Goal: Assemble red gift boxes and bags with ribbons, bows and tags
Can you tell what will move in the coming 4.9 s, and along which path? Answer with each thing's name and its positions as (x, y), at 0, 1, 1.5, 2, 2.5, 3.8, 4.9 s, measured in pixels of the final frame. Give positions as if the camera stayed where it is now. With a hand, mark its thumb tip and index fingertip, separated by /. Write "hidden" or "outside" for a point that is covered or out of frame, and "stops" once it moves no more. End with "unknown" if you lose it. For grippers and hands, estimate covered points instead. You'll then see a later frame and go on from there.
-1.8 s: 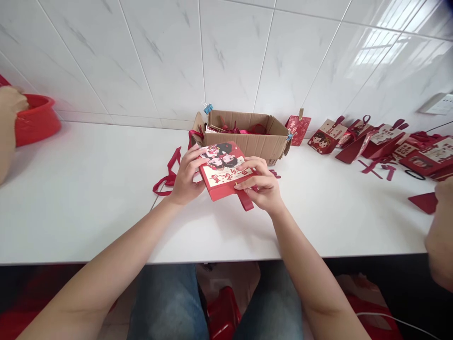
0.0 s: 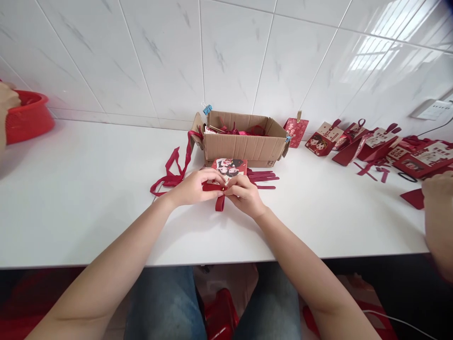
red gift box with cartoon couple: (228, 174) (232, 171) (231, 171) (233, 170) (232, 169) (232, 176) (232, 184)
dark red handle strap with stud: (220, 202) (219, 196) (219, 197) (219, 195) (224, 183) (221, 171) (222, 172)
left hand: (224, 193)/(226, 190) (226, 183)/(227, 187) (227, 183)/(226, 188) (226, 182)/(227, 187) (218, 172)/(217, 168) (228, 180)/(223, 172) (226, 178)/(223, 176)
right hand: (223, 191)/(224, 198) (224, 188)/(225, 195) (224, 187)/(224, 193) (225, 187)/(225, 191) (232, 180)/(230, 183) (231, 178)/(226, 171) (236, 181)/(228, 174)

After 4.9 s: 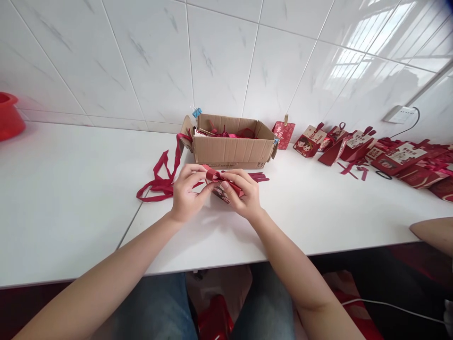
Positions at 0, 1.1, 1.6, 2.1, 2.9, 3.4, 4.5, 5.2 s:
red gift box with cartoon couple: (222, 187) (222, 189) (220, 186) (220, 186) (214, 201) (215, 203) (235, 179) (235, 173)
dark red handle strap with stud: (212, 175) (214, 183) (216, 187) (214, 202) (214, 168) (209, 170) (202, 175) (194, 183)
left hand: (216, 181)/(213, 180) (218, 186)/(215, 186) (218, 187)/(215, 189) (213, 189)/(215, 195) (211, 178)/(205, 173) (215, 182)/(207, 177) (217, 189)/(212, 187) (212, 199)/(210, 196)
right hand: (225, 183)/(218, 177) (220, 191)/(219, 188) (219, 195)/(225, 193) (216, 200)/(219, 194) (220, 189)/(217, 177) (220, 190)/(216, 177) (244, 169)/(244, 162) (230, 189)/(224, 180)

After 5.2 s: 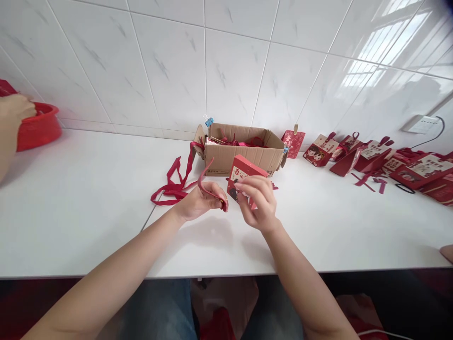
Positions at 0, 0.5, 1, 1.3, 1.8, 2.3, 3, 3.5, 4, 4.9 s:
dark red handle strap with stud: (206, 188) (211, 198) (217, 203) (216, 208) (218, 205) (227, 192) (222, 196) (224, 196) (226, 194) (220, 198)
left hand: (223, 204)/(220, 201) (221, 208)/(217, 207) (221, 207)/(219, 205) (218, 211)/(218, 211) (219, 214)/(219, 210) (226, 191)/(221, 191) (227, 190)/(228, 187) (224, 190)/(228, 191) stops
right hand: (240, 195)/(235, 187) (229, 205)/(224, 206) (229, 204)/(227, 207) (228, 211)/(226, 213) (229, 212)/(226, 217) (234, 196)/(232, 200) (233, 191)/(231, 194) (233, 191)/(232, 195) (233, 191)/(234, 193) (234, 192)/(228, 194)

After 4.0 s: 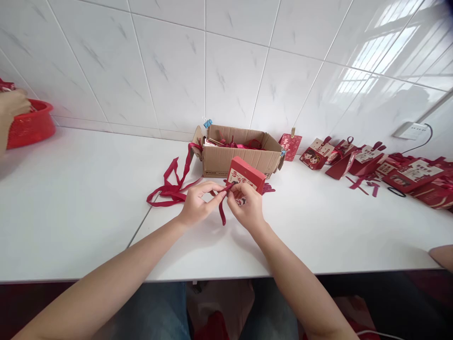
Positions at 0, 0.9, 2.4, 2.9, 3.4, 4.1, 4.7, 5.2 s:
dark red handle strap with stud: (224, 196) (218, 200) (217, 202) (214, 207) (218, 203) (218, 204) (226, 201) (226, 207)
left hand: (225, 194)/(226, 194) (223, 194)/(224, 192) (222, 193)/(224, 195) (219, 200)/(217, 206) (222, 194)/(225, 198) (223, 199)/(224, 204) (227, 195)/(225, 190) (224, 190)/(226, 193)
right hand: (231, 193)/(231, 196) (231, 194)/(226, 196) (228, 197)/(228, 199) (226, 205)/(223, 205) (229, 199)/(226, 200) (229, 199)/(227, 203) (231, 193)/(229, 196) (229, 194)/(226, 197)

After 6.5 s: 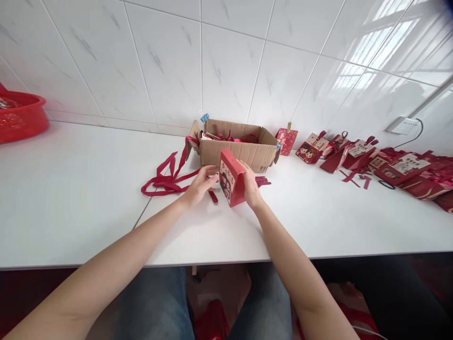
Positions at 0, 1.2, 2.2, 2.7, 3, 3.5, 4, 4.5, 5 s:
red gift box with cartoon couple: hidden (221, 181) (233, 178) (234, 179) (223, 177) (223, 202) stops
left hand: (216, 174)/(216, 168) (205, 182)/(201, 191) (220, 176)/(217, 190) (235, 176)/(232, 172) (217, 167)/(211, 161) (215, 179)/(210, 160) (208, 178)/(212, 172) (212, 182)/(212, 180) (217, 183)/(215, 180)

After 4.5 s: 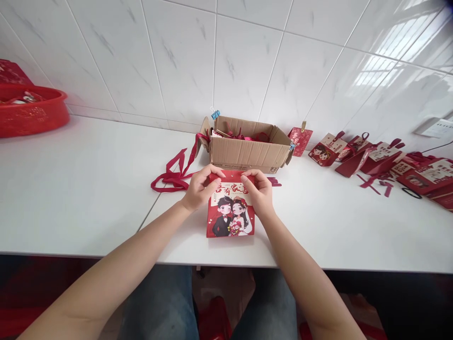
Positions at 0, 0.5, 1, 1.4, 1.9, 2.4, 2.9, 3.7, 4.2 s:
red gift box with cartoon couple: (231, 205) (233, 207) (232, 205) (233, 205) (264, 178) (257, 182) (256, 181) (237, 218) (231, 218)
dark red handle strap with stud: (218, 189) (218, 189) (218, 189) (218, 189) (218, 189) (218, 189) (220, 190) (220, 176) (221, 174)
left hand: (221, 181)/(222, 179) (227, 183)/(224, 179) (228, 175)/(222, 182) (227, 175)/(223, 181) (210, 173)/(211, 176) (212, 175)/(211, 173) (215, 176)/(216, 179) (233, 182)/(235, 182) (234, 181)/(233, 181)
right hand: (243, 178)/(244, 178) (239, 177)/(239, 178) (238, 179)/(241, 181) (237, 178)/(236, 181) (281, 162)/(281, 165) (267, 165)/(267, 172) (265, 165)/(265, 173) (243, 189)/(239, 192) (238, 188)/(231, 186)

